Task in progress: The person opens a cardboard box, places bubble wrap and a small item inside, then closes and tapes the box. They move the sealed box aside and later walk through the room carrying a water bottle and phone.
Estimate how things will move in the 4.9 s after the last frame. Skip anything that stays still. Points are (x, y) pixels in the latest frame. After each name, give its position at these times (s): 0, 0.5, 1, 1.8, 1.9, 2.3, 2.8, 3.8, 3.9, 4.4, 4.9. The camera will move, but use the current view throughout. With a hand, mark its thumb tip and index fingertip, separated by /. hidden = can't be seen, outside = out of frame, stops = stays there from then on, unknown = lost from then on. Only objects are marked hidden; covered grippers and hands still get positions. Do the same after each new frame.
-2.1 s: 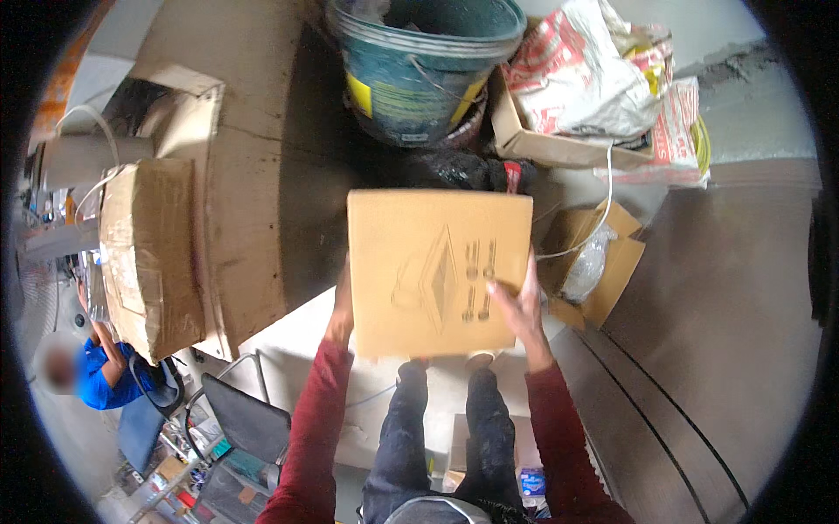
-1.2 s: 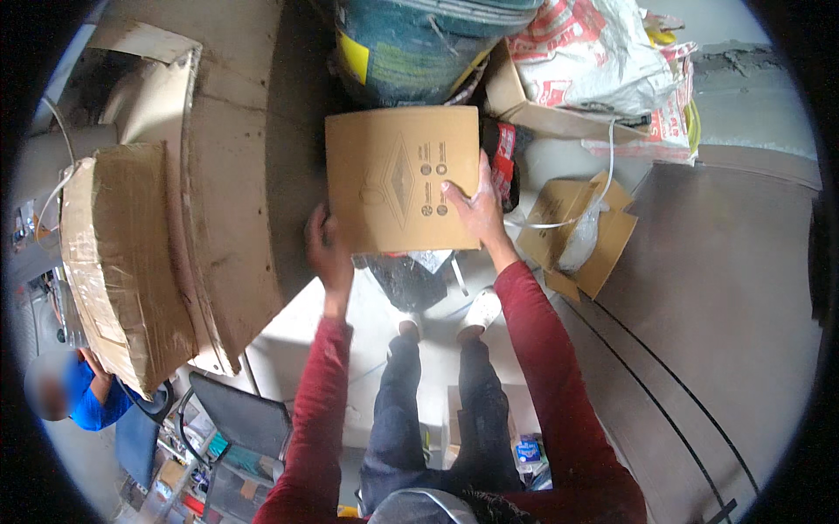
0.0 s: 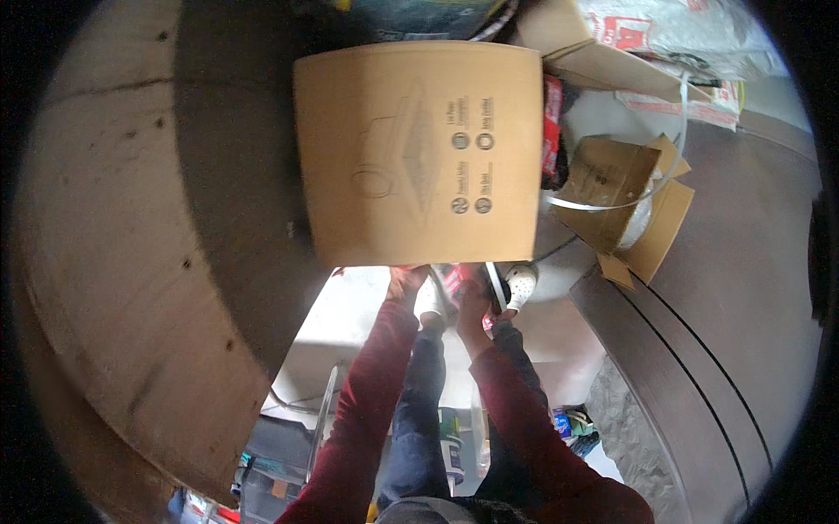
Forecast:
open cardboard box with bubble-wrapped item: (625, 207) (625, 207) (625, 207) (624, 210) (626, 211) (649, 282) (685, 478) hidden hidden (123, 244) (444, 55)
black plastic bag: (461, 279) (495, 215) (495, 208) (468, 218) stops
left hand: (431, 246)/(423, 227) (382, 232)/(405, 219) (388, 224)/(412, 212) (606, 259)/(594, 226) (617, 237)/(602, 210) (613, 295)/(618, 262) outside unknown
right hand: (461, 273)/(460, 267) (524, 192)/(518, 187) (539, 175)/(529, 168) (643, 249)/(653, 247) (644, 244)/(644, 244) (658, 323)/(650, 321) (709, 499)/(705, 476) (789, 245)/(616, 161) (748, 231)/(670, 187) (427, 297)/outside (631, 245)/(578, 195)

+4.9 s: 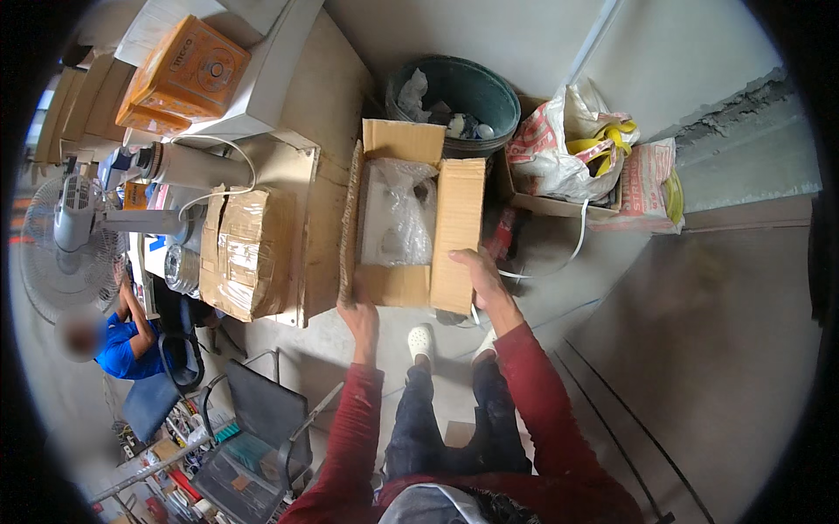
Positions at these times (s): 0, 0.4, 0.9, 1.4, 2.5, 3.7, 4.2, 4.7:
open cardboard box with bubble-wrapped item: (409, 216) (431, 248) (437, 231) (458, 235) (449, 232) (441, 226) stops
black plastic bag: (462, 300) (462, 300) (462, 300) (462, 300) (462, 300) (456, 280) (450, 292) (450, 292)
left hand: (364, 283)/(350, 266) (449, 309)/(447, 280) (476, 292)/(471, 256) (433, 308)/(406, 263) (394, 288)/(385, 250) (418, 272)/(429, 275) (412, 285)/(421, 289) (423, 392)/(417, 367)
right hand: (455, 255)/(449, 247) (487, 269)/(482, 265) (504, 246)/(498, 245) (493, 286)/(501, 276) (513, 313)/(515, 310) (475, 272)/(474, 264) (494, 306)/(498, 302) (493, 373)/(498, 369)

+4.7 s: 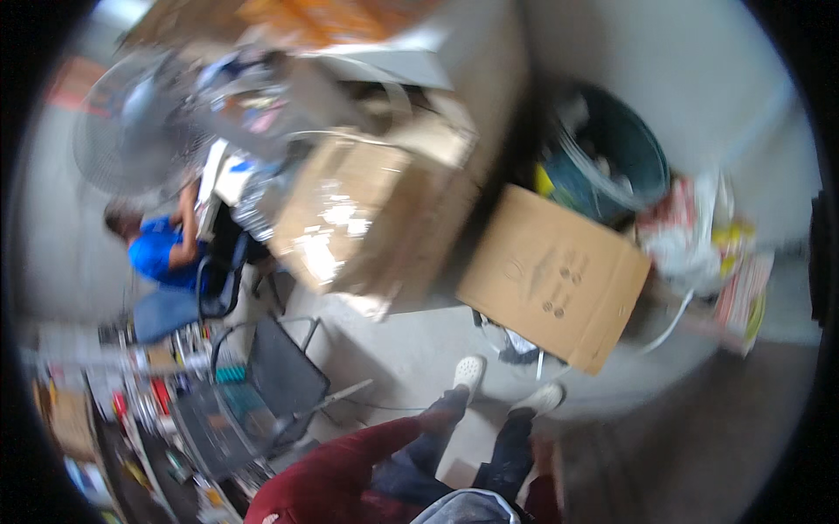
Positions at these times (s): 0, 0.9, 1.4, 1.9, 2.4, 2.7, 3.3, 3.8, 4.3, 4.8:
silver foil duct piece: (258, 207) (263, 208) (243, 229) (212, 335) (176, 367) (201, 369) (148, 398) (317, 473) outside outside
silver foil duct piece: hidden (294, 229) (262, 248) (234, 346) (202, 377) (222, 376) (177, 397) (326, 445) outside outside
phone in patterned case: hidden (300, 268) (300, 268) (292, 234) (301, 243) (224, 320) (183, 453) (441, 473) outside outside
left hand: (456, 432)/(458, 405) (259, 209)/(280, 223) (246, 232)/(263, 222) (217, 353)/(223, 328) (192, 381)/(187, 362) (210, 388)/(208, 367) (169, 408)/(162, 376) (297, 414)/(326, 426) outside outside
right hand: (530, 433)/(535, 430) (277, 204)/(297, 183) (256, 214)/(275, 204) (290, 264)/(302, 223) (299, 263)/(323, 219) (224, 317)/(234, 308) (188, 484)/(188, 426) (427, 456)/(441, 437) outside outside

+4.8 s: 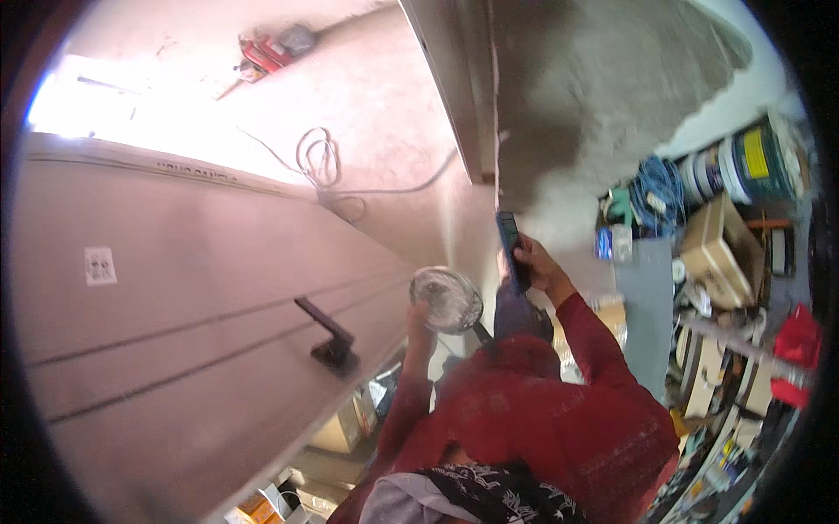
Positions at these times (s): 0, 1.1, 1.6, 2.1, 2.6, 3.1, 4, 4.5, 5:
silver foil duct piece: (443, 299) (386, 248) (365, 233) (346, 218) stops
silver foil duct piece: (454, 309) hidden (383, 275) (426, 281) (467, 286) (505, 291) (492, 263) (462, 270) (415, 209)
phone in patterned case: (513, 252) (333, 174) (354, 218) (394, 167) (411, 193) (351, 260) (359, 247) (369, 253) (332, 180)
brown door with black handle: (210, 314) (194, 395) (221, 349) (242, 383) (242, 380) (235, 276) stops
left hand: (426, 305)/(431, 284) (334, 269)/(325, 271) (366, 270)/(353, 272) (365, 327)/(356, 336) (363, 332)/(361, 340) (468, 287)/(473, 284) (477, 263)/(488, 260) (444, 262)/(451, 257) (406, 203)/(408, 202)
right hand: (518, 254)/(504, 245) (324, 179)/(327, 189) (353, 211)/(354, 221) (386, 169)/(390, 171) (406, 202)/(413, 201) (346, 249)/(346, 256) (358, 235)/(362, 261) (375, 240)/(377, 253) (343, 180)/(338, 181)

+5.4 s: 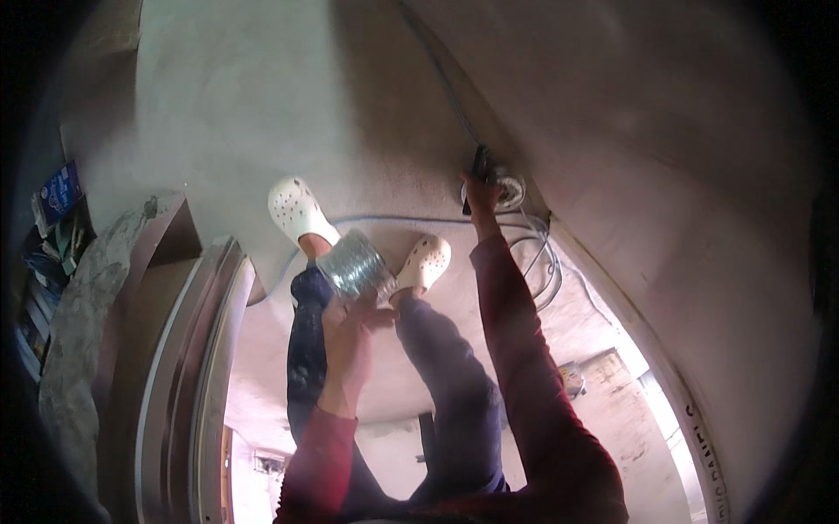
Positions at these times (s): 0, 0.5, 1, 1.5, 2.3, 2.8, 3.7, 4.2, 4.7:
silver foil duct piece: (499, 191) outside outside outside (631, 467) (660, 394) (721, 293) (740, 267) (754, 245)
silver foil duct piece: (355, 269) (397, 471) outside (603, 482) (624, 443) (654, 389) (710, 297) (730, 273) (745, 252)
phone in patterned case: (476, 179) (604, 514) outside outside (621, 480) (658, 436) (644, 351) (731, 294) (745, 261)
left hand: (373, 291)/(372, 282) outside/(368, 439) outside (589, 503)/(584, 483) (624, 448)/(616, 445) (654, 396)/(652, 386) (712, 301)/(720, 289) (718, 275)/(721, 258) (747, 254)/(749, 239)
right hand: (463, 177)/(483, 167) (615, 522)/(608, 495) outside outside (617, 491)/(627, 470) (655, 443)/(662, 429) (646, 351)/(642, 351) (730, 298)/(727, 295) (705, 292)/(701, 292)

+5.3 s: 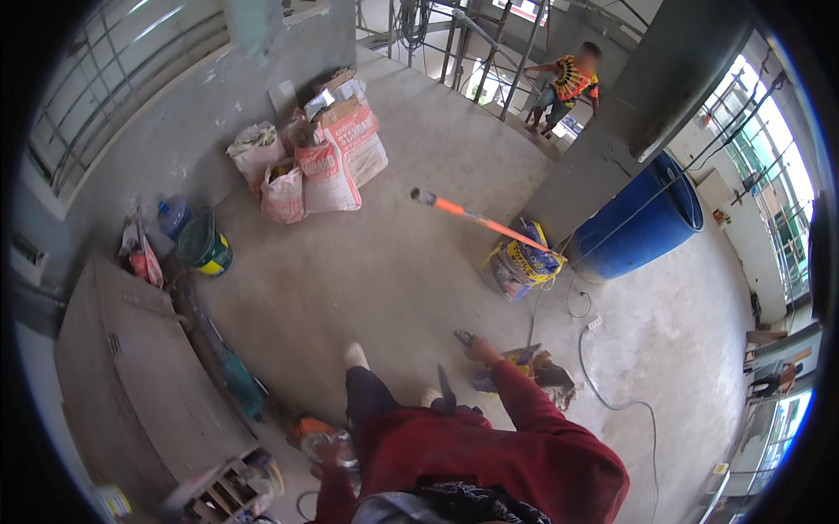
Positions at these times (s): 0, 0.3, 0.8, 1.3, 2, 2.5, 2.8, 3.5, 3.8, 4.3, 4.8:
silver foil duct piece: (319, 445) (281, 391) (287, 210) (388, 195) (405, 183) (399, 186) (380, 168) (385, 173) (392, 179) (407, 251) (369, 279)
silver foil duct piece: (342, 452) (301, 393) (303, 228) (373, 206) (384, 185) (383, 192) (365, 176) (366, 178) (373, 177) (399, 228) (375, 265)
phone in patterned case: (465, 339) (438, 304) (410, 308) (415, 264) (378, 256) (358, 245) (348, 241) (346, 251) (334, 272) (285, 261) (279, 212)
left hand: (340, 444)/(338, 439) (308, 383)/(297, 377) (307, 218)/(298, 209) (369, 209)/(384, 202) (397, 185)/(397, 187) (401, 185)/(398, 186) (386, 171)/(389, 166) (382, 171)/(394, 170) (388, 178)/(404, 185) (408, 247)/(409, 246) (362, 275)/(372, 274)
right hand: (465, 349)/(470, 341) (434, 314)/(442, 311) (402, 310)/(408, 318) (407, 259)/(411, 269) (371, 245)/(371, 261) (353, 227)/(364, 249) (339, 226)/(349, 242) (339, 237)/(346, 248) (335, 258)/(340, 270) (291, 258)/(296, 271) (280, 223)/(286, 230)

